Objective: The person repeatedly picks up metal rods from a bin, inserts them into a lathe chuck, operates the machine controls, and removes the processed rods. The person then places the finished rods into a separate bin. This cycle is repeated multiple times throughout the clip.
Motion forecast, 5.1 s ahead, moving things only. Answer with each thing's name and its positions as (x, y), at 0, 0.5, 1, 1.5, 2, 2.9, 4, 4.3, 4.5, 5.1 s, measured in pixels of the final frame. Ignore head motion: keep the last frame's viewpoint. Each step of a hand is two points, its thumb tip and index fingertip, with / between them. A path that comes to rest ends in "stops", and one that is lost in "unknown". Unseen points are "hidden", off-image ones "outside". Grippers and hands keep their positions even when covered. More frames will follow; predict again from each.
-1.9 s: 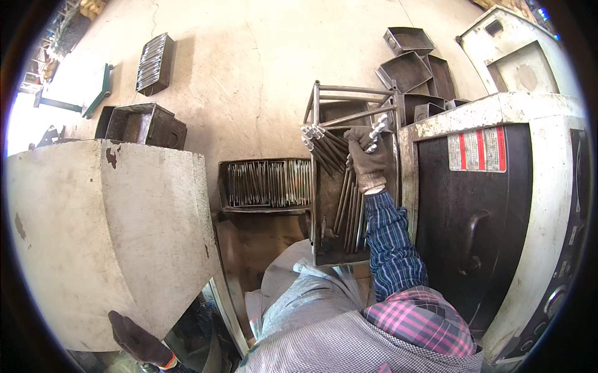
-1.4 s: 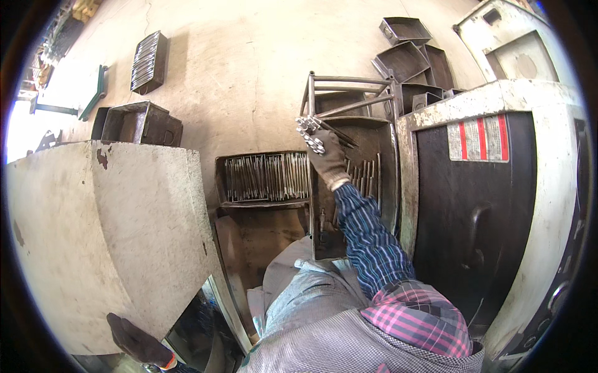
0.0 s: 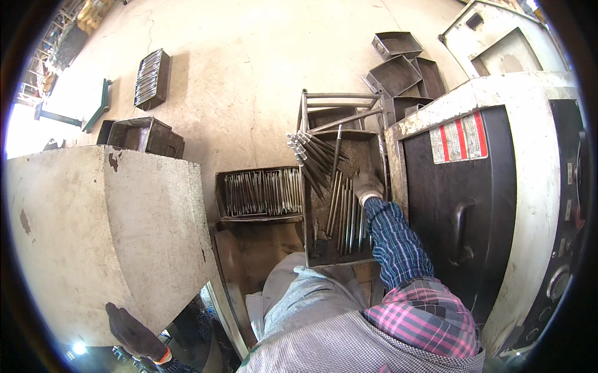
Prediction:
steel rod: (368, 224) (368, 224) (368, 224) (368, 224) (365, 247) hidden outside outside outside (511, 347)
steel rod: hidden hidden hidden hidden hidden hidden (510, 237) (499, 292) (510, 313) (504, 362)
machined metal rod: (335, 160) (309, 179) hidden hidden hidden hidden hidden hidden hidden hidden
left hand: (121, 314)/(111, 308) (119, 314)/(105, 307) (116, 313)/(105, 306) (116, 310)/(106, 303) (122, 302)/(110, 297) (383, 358)/(402, 335) (508, 242)/(509, 234) (494, 302)/(494, 298) (500, 331)/(502, 329) (504, 364)/(515, 340)
right hand: (354, 180)/(363, 171) (313, 177)/(314, 162) (320, 166)/(318, 153) (365, 193)/(368, 175) (358, 231)/(362, 227) (411, 352)/(416, 341) (411, 371)/(412, 365) (405, 366)/(405, 361) (412, 364)/(414, 358) (495, 323)/(494, 316)

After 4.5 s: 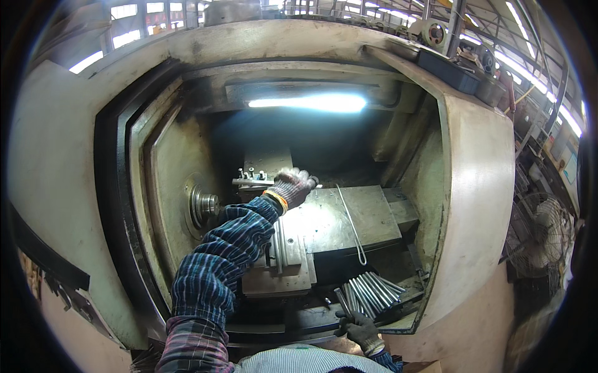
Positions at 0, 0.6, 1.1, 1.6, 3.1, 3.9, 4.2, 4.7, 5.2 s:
steel rod: (344, 306) (269, 206) (240, 203) (257, 202) (230, 200) (224, 201) hidden hidden hidden
steel rod: (276, 184) (126, 331) outside (85, 323) (105, 318) outside outside hidden hidden
left hand: (308, 186)/(309, 180) (135, 325)/(132, 300) (101, 357)/(96, 348) (88, 303)/(73, 298) (102, 310)/(90, 303) outside outside unknown
right hand: (341, 321)/(338, 315) (280, 215)/(280, 212) (249, 205)/(250, 203) (289, 204)/(294, 202) (232, 221)/(225, 199) (222, 207)/(217, 178) (168, 290)/(152, 257) unknown

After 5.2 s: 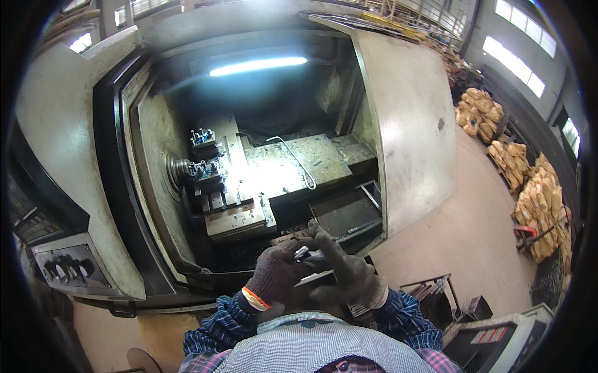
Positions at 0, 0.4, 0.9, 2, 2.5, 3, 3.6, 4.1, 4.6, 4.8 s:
steel rod: (302, 254) (312, 226) (296, 217) (278, 214) (309, 228) (321, 244) (308, 218) (298, 209) (255, 174) (213, 161)
steel rod: hidden hidden hidden (184, 166) (184, 166) (189, 168) (234, 118) (193, 208) (172, 240) (124, 290)
left hand: (314, 261)/(314, 247) (324, 233)/(321, 227) (307, 216)/(296, 213) (263, 173)/(282, 174) (239, 148)/(234, 139) (193, 172)/(192, 171) (248, 117)/(245, 112) (196, 212)/(198, 216) (184, 236)/(177, 229) (126, 269)/(124, 253)
right hand: (311, 293)/(322, 232) (330, 234)/(320, 203) (318, 210)/(311, 173) (284, 241)/(278, 221) (315, 252)/(313, 247) (326, 265)/(329, 258) (319, 239)/(319, 240) (309, 224)/(311, 226) (275, 191)/(279, 187) (237, 168)/(241, 162)

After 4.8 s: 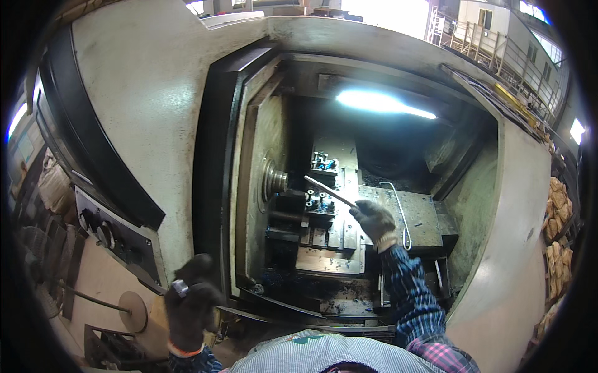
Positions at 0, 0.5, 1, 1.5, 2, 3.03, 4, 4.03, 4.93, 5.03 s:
steel rod: (332, 193) (311, 185) (313, 186) (296, 183) (309, 188) hidden hidden hidden hidden hidden
steel rod: (180, 288) (114, 281) hidden hidden hidden outside outside outside hidden hidden
left hand: (202, 286)/(202, 261) (111, 260)/(102, 246) (117, 272)/(110, 255) (115, 271)/(106, 256) (162, 266)/(152, 246) outside outside outside outside outside
right hand: (352, 210)/(357, 204) (330, 189)/(332, 188) (329, 188)/(338, 187) (296, 192)/(298, 179) (317, 232)/(338, 198) outside outside outside outside outside

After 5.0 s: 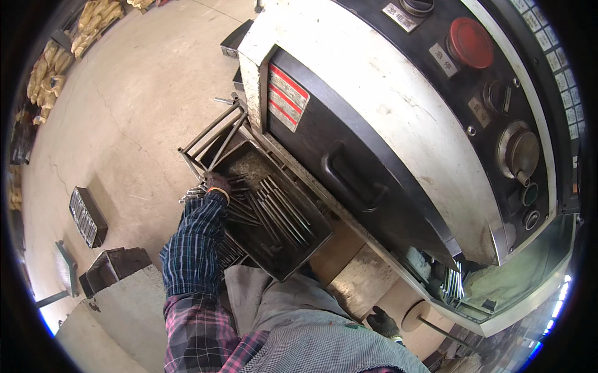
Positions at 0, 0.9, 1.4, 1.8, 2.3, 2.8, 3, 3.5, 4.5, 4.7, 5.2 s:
bundle of machined metal rods: (229, 198) (225, 199) (221, 204) (225, 208) (231, 221) (228, 237) (223, 261) (225, 280) hidden hidden hidden
left hand: (221, 184)/(216, 185) (216, 201)/(214, 193) (215, 214)/(210, 198) (225, 220)/(217, 207) (236, 238)/(228, 230) (255, 268)/(239, 256) (249, 288)/(241, 282) (239, 293)/(235, 291) (245, 284)/(240, 277) (253, 260)/(244, 246) (474, 267)/(489, 259)
right hand: (369, 318)/(376, 308) (255, 221)/(254, 233) (250, 214)/(236, 216) (249, 209)/(231, 210) (249, 219)/(238, 221) (244, 235)/(230, 238) (236, 258)/(224, 266) (230, 274)/(226, 286) (273, 290)/(269, 273) (317, 283)/(310, 262) (469, 261)/(466, 248)

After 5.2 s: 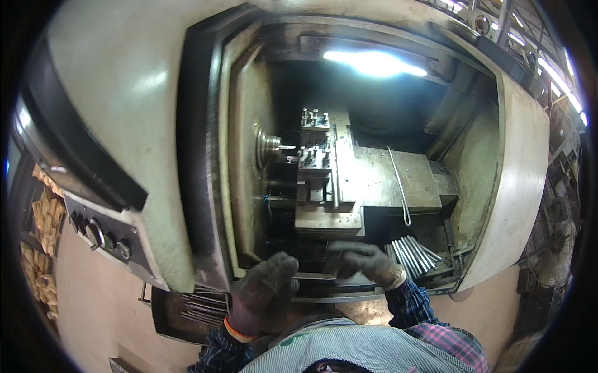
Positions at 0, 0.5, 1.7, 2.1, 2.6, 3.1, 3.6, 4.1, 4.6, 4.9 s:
steel rod: (286, 147) (286, 147) (356, 140) (349, 116) (107, 296) (105, 269) (109, 277) (109, 243) (128, 240) (165, 333)
steel rod: (335, 182) (342, 170) (404, 227) (368, 202) (314, 146) (302, 151) (301, 150) (285, 148) stops
left hand: (289, 283)/(291, 267) (323, 178)/(318, 161) (365, 144)/(365, 140) (350, 128)/(337, 106) (116, 264)/(107, 243) (107, 245)/(96, 233) (111, 249)/(98, 241) (117, 232)/(106, 224) (140, 234)/(126, 224) (168, 332)/(156, 317)
right hand: (342, 262)/(332, 252) (333, 212)/(337, 194) (395, 259)/(393, 252) (372, 225)/(373, 223) (332, 154)/(337, 157) (318, 154)/(322, 152) (320, 152)/(325, 152) (286, 153)/(287, 146) (291, 146)/(290, 124) (292, 141)/(288, 118)

